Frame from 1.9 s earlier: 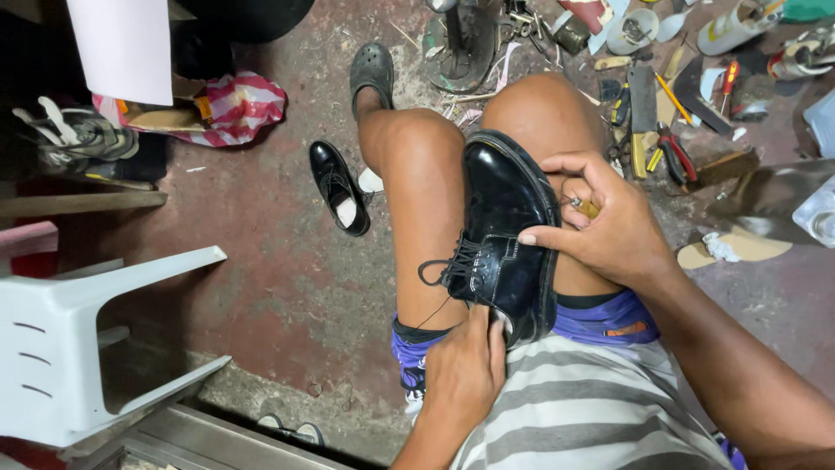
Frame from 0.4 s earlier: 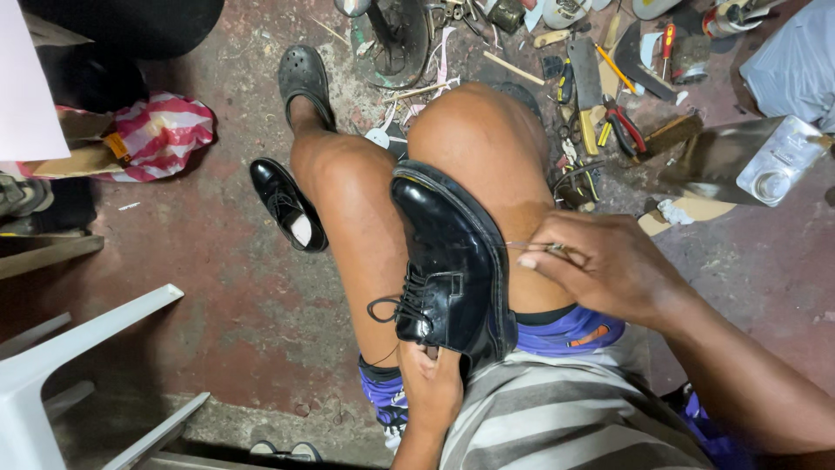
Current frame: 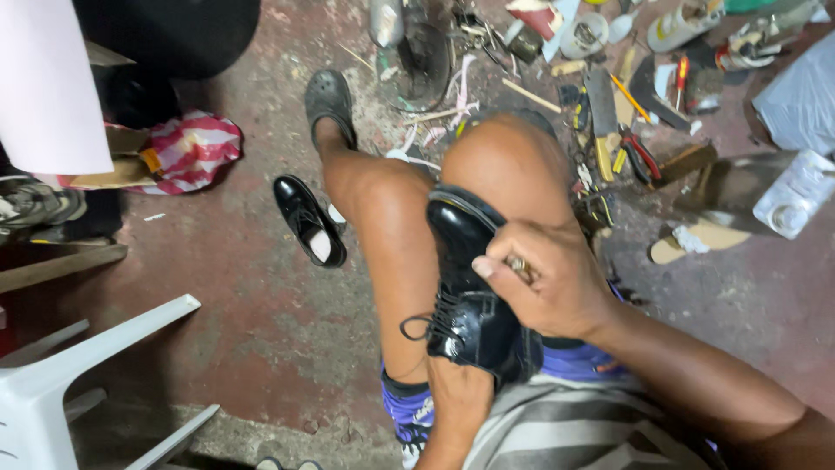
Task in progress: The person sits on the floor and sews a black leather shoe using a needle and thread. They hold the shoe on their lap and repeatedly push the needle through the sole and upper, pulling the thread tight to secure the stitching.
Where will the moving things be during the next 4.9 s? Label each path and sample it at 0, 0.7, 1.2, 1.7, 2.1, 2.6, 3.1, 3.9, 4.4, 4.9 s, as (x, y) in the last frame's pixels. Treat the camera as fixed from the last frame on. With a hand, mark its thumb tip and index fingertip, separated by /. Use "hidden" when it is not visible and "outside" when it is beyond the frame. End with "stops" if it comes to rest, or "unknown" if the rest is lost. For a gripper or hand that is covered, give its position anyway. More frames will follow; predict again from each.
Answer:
black leather lace-up shoe: (472, 290) (477, 279) (478, 286) (477, 290) (480, 295) (473, 294) (476, 286) (510, 279) (506, 262) (498, 284)
wooden-handled stitching awl: (518, 266) (545, 266) (563, 265) (547, 263) (535, 262) (536, 260) (518, 256) (616, 257) (621, 269) (609, 270)
black sewing thread: (441, 325) (533, 211) (560, 231) (559, 233) (401, 372) (401, 368) (399, 363) (398, 382) (393, 372) (411, 374)
left hand: (491, 323)/(489, 306) (500, 329)/(507, 295) (501, 319)/(507, 289) (506, 315)/(513, 286) (510, 311)/(516, 284) (510, 305)/(516, 280) (503, 325)/(508, 302) (440, 387)/(430, 377) (480, 353)/(488, 369) (502, 317)/(507, 286)
right hand: (482, 262)/(500, 264) (574, 199)/(562, 201) (570, 278)/(546, 248) (571, 301)/(537, 251) (578, 279)/(540, 251) (548, 265)/(530, 257) (523, 263)/(533, 252) (583, 260)/(586, 256) (592, 278)/(580, 262) (595, 282)/(575, 266)

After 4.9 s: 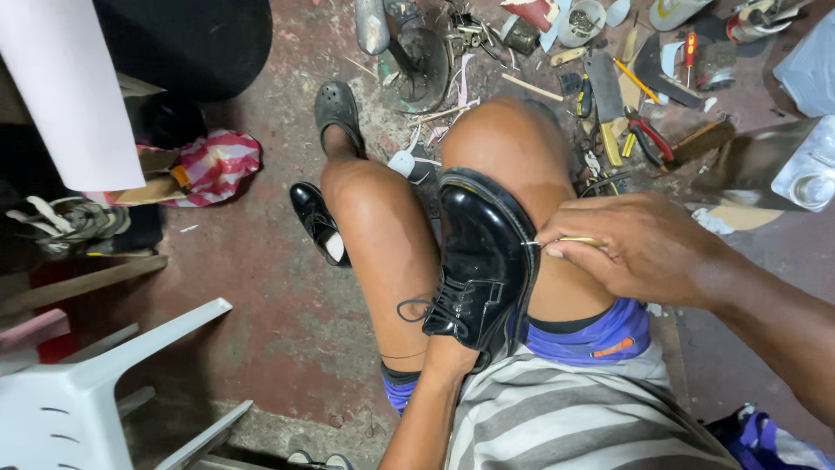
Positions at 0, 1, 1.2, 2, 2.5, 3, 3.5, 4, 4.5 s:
black leather lace-up shoe: (483, 266) (477, 262) (479, 256) (463, 267) (462, 260) (457, 263) (453, 270) (459, 273) (464, 275)
wooden-handled stitching awl: (571, 242) (510, 251) (512, 245) (578, 189) (539, 233) (503, 223) (486, 231) (483, 237) (483, 244)
black sewing thread: (402, 355) (393, 366) (396, 359) (530, 222) (548, 205) (403, 346) (400, 354) (395, 358) (393, 358)
left hand: (489, 298)/(491, 267) (496, 293)/(481, 252) (493, 294)/(478, 253) (488, 295)/(478, 261) (484, 299)/(477, 268) (486, 300)/(482, 270) (489, 290)/(483, 261) (491, 287)/(489, 259) (492, 291)/(493, 265)
right hand: (557, 254)/(541, 240) (535, 262)/(520, 244) (528, 255)/(523, 245) (562, 211)/(625, 192) (563, 241)/(532, 222) (542, 242)/(515, 220) (504, 238)/(501, 230) (506, 241)/(506, 234) (513, 248)/(516, 241)

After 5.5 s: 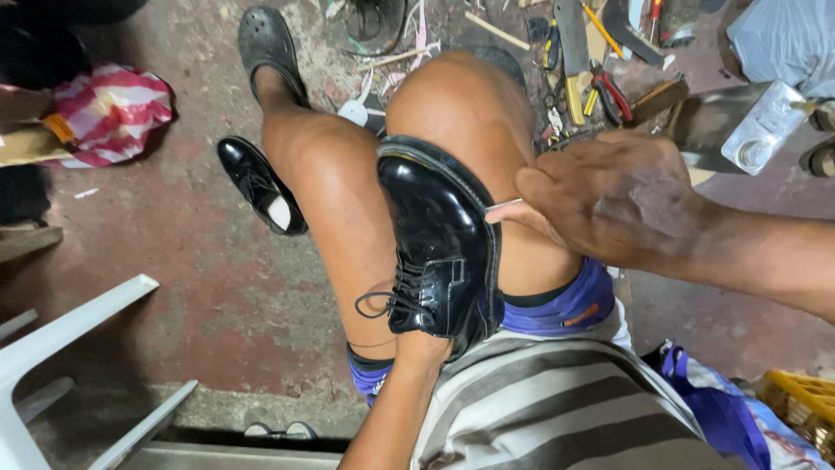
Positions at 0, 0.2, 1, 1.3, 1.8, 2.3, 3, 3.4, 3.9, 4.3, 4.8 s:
black leather lace-up shoe: (440, 243) (443, 249) (465, 212) (491, 237) (461, 211) (451, 214) (460, 243) (460, 254) (460, 246) (463, 235) (447, 241)
wooden-handled stitching awl: (509, 204) (550, 191) (547, 207) (546, 212) (512, 206) (530, 209) (555, 213) (543, 216) (544, 216) (553, 211) (584, 223)
black sewing thread: (372, 345) (527, 201) (550, 191) (507, 215) (486, 212) (534, 174) (361, 341) (392, 321) (386, 341) (387, 341) (526, 196)
left hand: (465, 274)/(467, 251) (463, 309)/(470, 289) (521, 224)/(516, 214) (470, 225)/(459, 183) (541, 237)/(490, 139) (547, 245)/(475, 145) (420, 337)/(391, 311) (331, 384)/(333, 413) (452, 358)/(439, 327) (462, 303)/(475, 287) (451, 285)/(445, 262)
right hand: (503, 228)/(545, 188) (519, 225)/(590, 195) (554, 257)/(589, 216) (532, 237)/(536, 213) (516, 213)/(518, 201) (775, 58)/(768, 23) (500, 258)/(503, 173) (487, 251)/(499, 178) (476, 248)/(492, 173) (491, 252)/(507, 175) (531, 272)/(525, 152)

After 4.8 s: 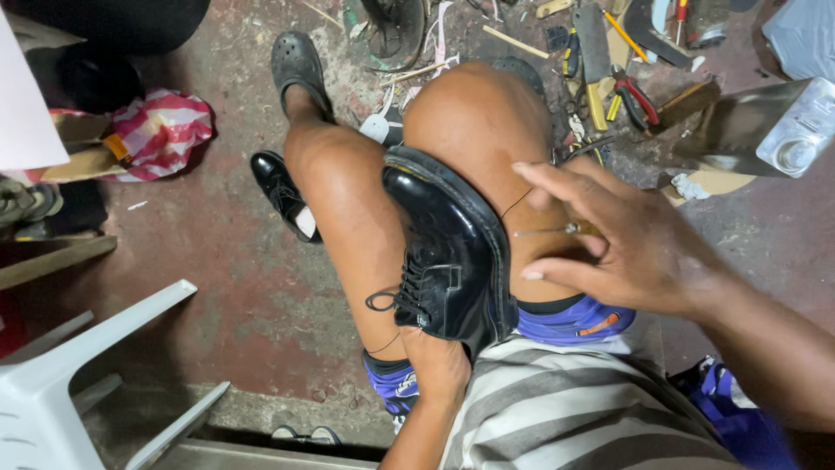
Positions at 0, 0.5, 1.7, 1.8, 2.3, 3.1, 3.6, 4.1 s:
black leather lace-up shoe: (449, 248) (448, 243) (458, 254) (458, 253) (448, 256) (453, 254) (456, 247) (489, 245)
wooden-handled stitching awl: (571, 228) (553, 211) (602, 231) (540, 232) (526, 221) (504, 203) (505, 203) (592, 206)
black sewing thread: (515, 204) (502, 216) (529, 194) (538, 193) (530, 191) (382, 332) (380, 332) (379, 350)
left hand: (452, 290)/(447, 269) (457, 294)/(457, 273) (480, 311)/(489, 282) (480, 311)/(489, 283) (475, 299)/(485, 270) (486, 261)/(490, 242) (482, 308)/(488, 296) (367, 379)/(336, 356)
right hand: (523, 277)/(513, 162) (511, 226)/(522, 227) (569, 220)/(548, 194) (549, 236)/(524, 205) (533, 247)/(500, 207) (520, 206)/(496, 197) (497, 211)/(510, 203) (556, 214)/(560, 207)

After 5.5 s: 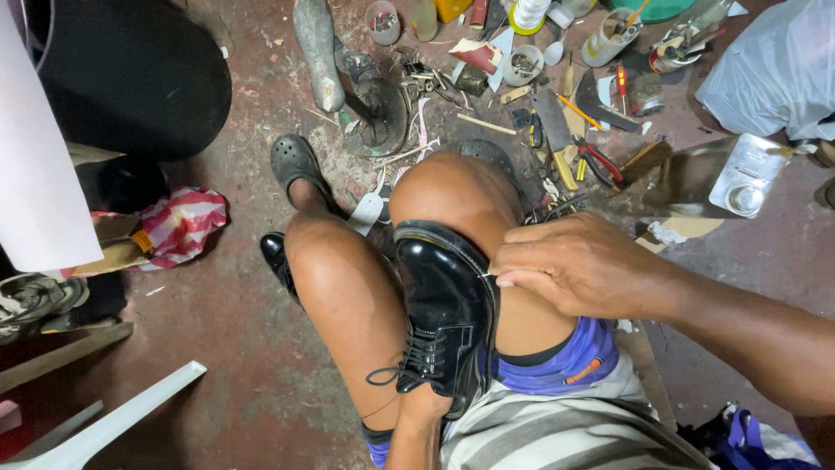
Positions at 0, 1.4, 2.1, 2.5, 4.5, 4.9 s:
black leather lace-up shoe: (446, 311) (439, 301) (425, 258) (489, 261) (457, 259) (442, 280)
wooden-handled stitching awl: (493, 275) (525, 224) (571, 239) hidden hidden (507, 232)
black sewing thread: (380, 407) (502, 236) (512, 226) hidden (372, 378) (398, 362)
left hand: (457, 331)/(461, 304) (450, 328)/(454, 305) (513, 266)/(501, 242) (475, 268)/(466, 245) (432, 370)/(406, 355) (350, 423)/(352, 447)
right hand: (507, 280)/(501, 271) (499, 259)/(557, 220) (535, 265)/(594, 237) (515, 283)/(518, 255) (485, 258)/(487, 194) (464, 274)/(469, 207)

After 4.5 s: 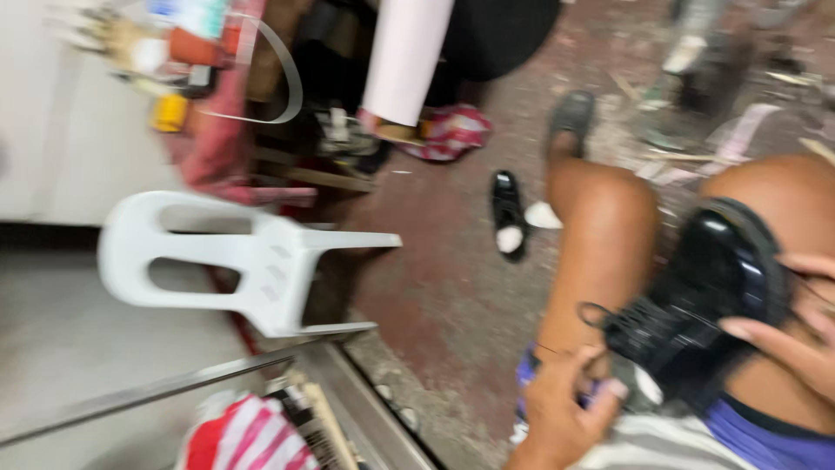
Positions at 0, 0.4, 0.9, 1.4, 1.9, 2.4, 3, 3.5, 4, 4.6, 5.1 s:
black leather lace-up shoe: (698, 303) (676, 311) (678, 306) (685, 305) (644, 296) (650, 294) (648, 297) (644, 305) stops
wooden-handled stitching awl: hidden (794, 307) (799, 309) (805, 316) (778, 306) outside (699, 267) (688, 245) hidden hidden hidden
black sewing thread: (551, 350) (539, 360) (559, 354) (559, 351) (542, 343) (771, 285) (551, 340) (549, 348) (770, 280) (543, 341) (543, 344)
left hand: (612, 380)/(594, 351) (473, 377)/(464, 395) (584, 398)/(586, 376) (648, 344)/(664, 334) (626, 329)/(631, 314) (627, 341)/(629, 317) (661, 340)/(667, 318) (653, 339)/(659, 324) (640, 364)/(658, 338) (651, 366)/(669, 329) (654, 367)/(675, 329)
right hand: (735, 319)/(786, 260) (707, 319)/(756, 261) (711, 319)/(768, 259) (710, 324)/(766, 258) (698, 329)/(757, 243) (816, 301)/(816, 315) (670, 260)/(689, 261) (661, 229)/(681, 239) outside/(826, 272) (768, 332)/(742, 272) (757, 299)/(717, 266)

